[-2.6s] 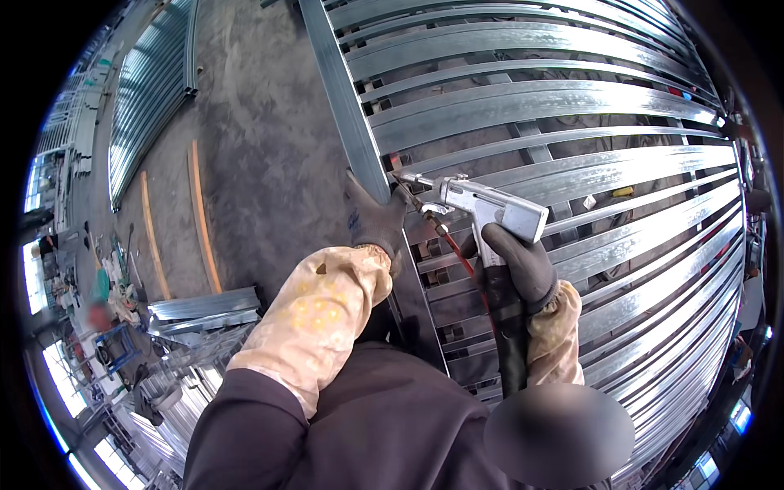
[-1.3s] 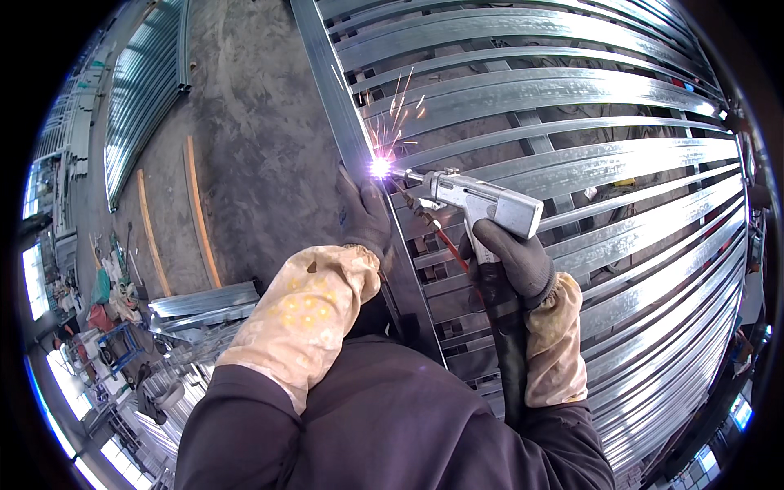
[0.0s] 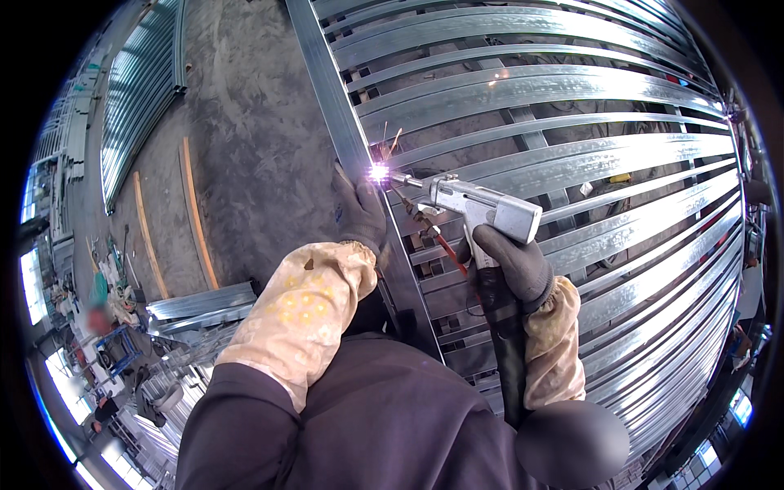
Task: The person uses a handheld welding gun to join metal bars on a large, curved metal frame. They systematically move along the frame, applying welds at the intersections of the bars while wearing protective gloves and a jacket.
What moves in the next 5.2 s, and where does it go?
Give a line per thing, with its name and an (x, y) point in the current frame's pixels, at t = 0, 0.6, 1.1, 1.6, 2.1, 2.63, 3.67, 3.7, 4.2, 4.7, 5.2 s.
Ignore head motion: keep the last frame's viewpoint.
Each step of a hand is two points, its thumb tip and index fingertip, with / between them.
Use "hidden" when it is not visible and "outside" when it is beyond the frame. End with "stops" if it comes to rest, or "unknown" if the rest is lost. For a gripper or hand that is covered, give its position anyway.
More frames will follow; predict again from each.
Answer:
silver handheld welding gun: (484, 211) (489, 209) (480, 201) (478, 201) (480, 202) (478, 203) (481, 206) (481, 208) (483, 212) (482, 211) (500, 214)
right hand: (478, 230)/(465, 235) (482, 228)/(468, 230) (475, 218)/(462, 230) (474, 218)/(462, 231) (476, 220)/(464, 232) (474, 220)/(461, 231) (475, 227)/(465, 239) (475, 228)/(466, 239) (478, 232)/(465, 244) (477, 231)/(465, 242) (500, 232)/(480, 238)

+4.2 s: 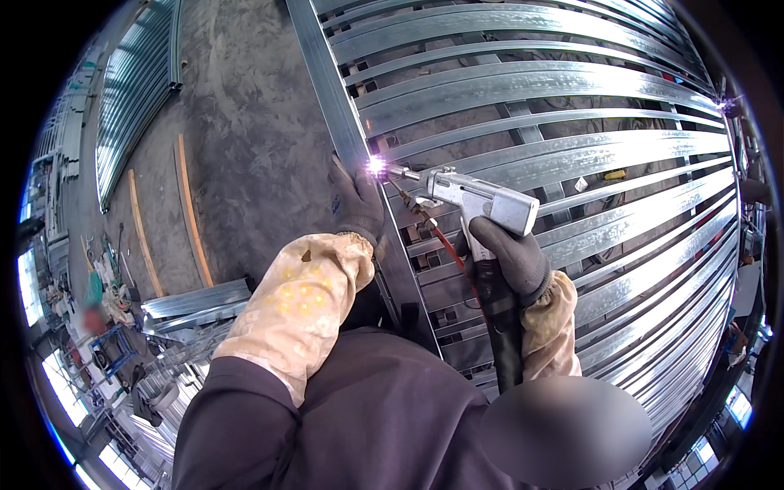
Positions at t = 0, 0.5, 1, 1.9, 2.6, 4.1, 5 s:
silver handheld welding gun: (480, 203) (479, 203) (497, 205) (506, 228) (492, 225) stops
left hand: (362, 173)/(331, 156) (361, 172)/(329, 154) (363, 173)/(330, 154) (409, 228)/(343, 192) (408, 230)/(343, 194) (401, 229)/(341, 191) (408, 231)/(343, 195)
right hand: (475, 223)/(463, 235) (475, 222)/(463, 233) (498, 224)/(478, 230) (506, 248)/(488, 258) (487, 245)/(474, 240) (481, 246)/(472, 255) (482, 251)/(473, 265)

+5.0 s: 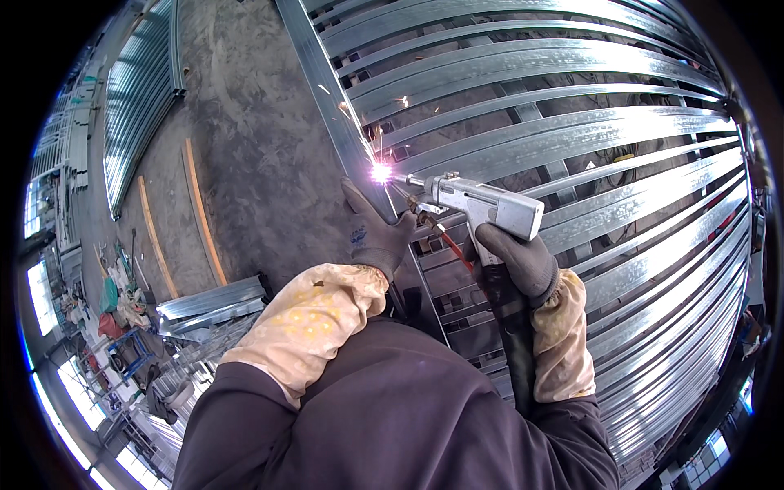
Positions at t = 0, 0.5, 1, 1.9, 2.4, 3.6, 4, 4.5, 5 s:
silver handheld welding gun: (486, 208) (487, 210) (488, 213) (490, 218) (491, 221) (494, 231) (495, 233) (496, 237) (498, 242)
left hand: (410, 216)/(344, 184) (409, 214)/(343, 182) (409, 214)/(342, 182) (404, 212)/(342, 180) (410, 212)/(342, 180) (407, 213)/(342, 180) (390, 223)/(343, 189) (370, 208)/(346, 183) (374, 206)/(345, 181)
right hand: (481, 230)/(472, 245) (481, 232)/(472, 244) (482, 235)/(473, 247) (484, 242)/(475, 251) (484, 245)/(474, 251) (489, 256)/(475, 245) (489, 258)/(478, 247) (492, 262)/(481, 238) (494, 266)/(481, 258)

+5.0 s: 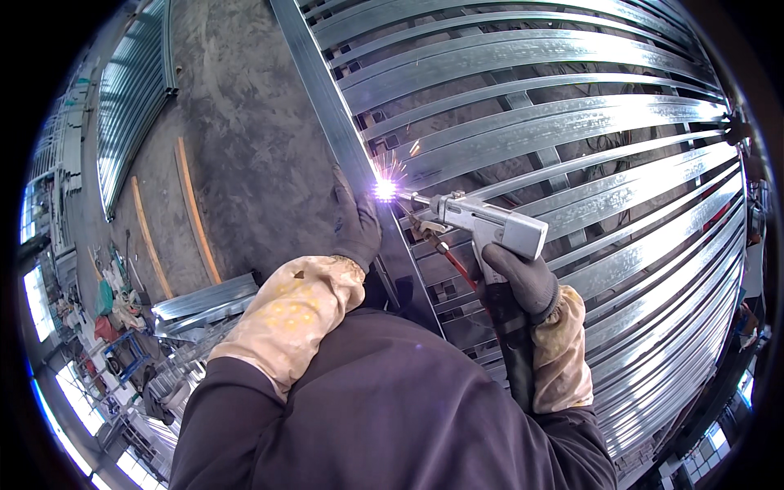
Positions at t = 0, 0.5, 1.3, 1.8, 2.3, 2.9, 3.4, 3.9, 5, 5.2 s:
silver handheld welding gun: (491, 227) (493, 230) (495, 237) (540, 240) (678, 400) outside outside (550, 302) (490, 273) (489, 273)
left hand: (365, 195)/(336, 171) (363, 197)/(335, 176) (365, 191)/(337, 173) (366, 188)/(336, 163) (366, 179)/(332, 155) (376, 177)/(342, 156) (379, 188)/(355, 176) (371, 199)/(347, 190) stops
right hand: (487, 250)/(474, 243) (490, 254)/(475, 255) (491, 261)/(479, 260) (539, 267)/(522, 256) (666, 432)/(651, 412) outside outside (544, 321)/(528, 317) (484, 294)/(471, 275) (482, 295)/(471, 276)

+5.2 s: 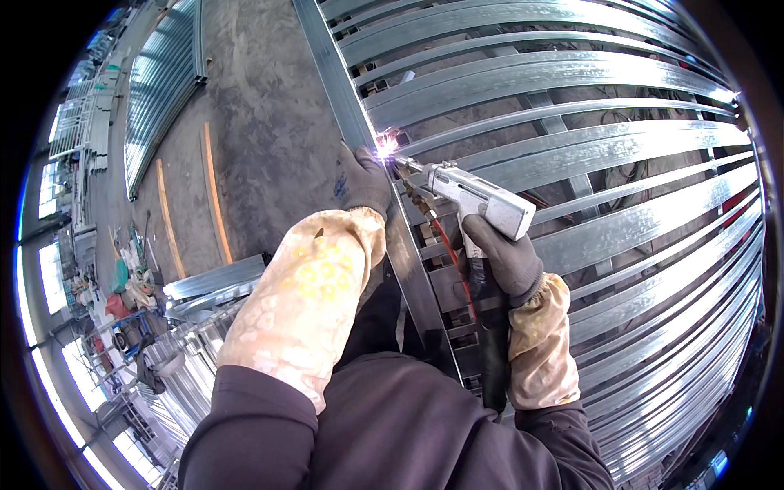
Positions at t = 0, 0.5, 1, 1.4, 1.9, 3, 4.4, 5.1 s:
silver handheld welding gun: (475, 201) (473, 201) (475, 202) (477, 202) (479, 206) (486, 211) (544, 315) (512, 312)
right hand: (467, 222)/(457, 207) (463, 224)/(453, 209) (463, 226)/(454, 212) (466, 226)/(454, 215) (468, 230)/(457, 218) (476, 233)/(464, 227) (532, 337)/(526, 329) (505, 331)/(493, 323)

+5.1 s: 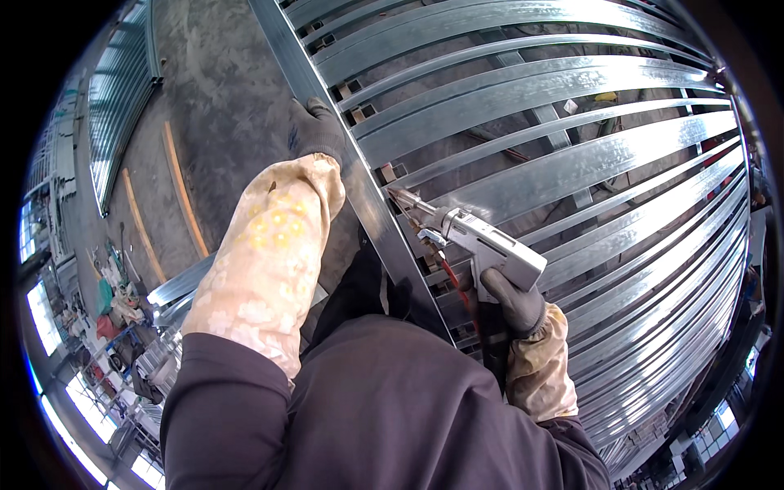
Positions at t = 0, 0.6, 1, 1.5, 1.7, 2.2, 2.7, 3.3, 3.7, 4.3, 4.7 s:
silver handheld welding gun: (491, 247) (486, 245) (487, 247) (487, 249) (487, 250) (488, 255) (490, 259) (534, 285) (604, 398) outside outside
left hand: (311, 97)/(294, 103) (312, 97)/(292, 102) (314, 95)/(302, 105) (312, 97)/(295, 104) (312, 95)/(298, 102) (311, 95)/(297, 103) (312, 96)/(295, 105) (315, 94)/(296, 100) (322, 89)/(305, 93) (323, 84)/(291, 90) (429, 243)/(368, 205)
right hand: (486, 269)/(473, 262) (482, 266)/(470, 260) (481, 269)/(470, 261) (481, 273)/(470, 260) (480, 277)/(469, 256) (480, 280)/(470, 267) (481, 284)/(471, 270) (527, 315)/(513, 293) (579, 429)/(583, 395) outside outside

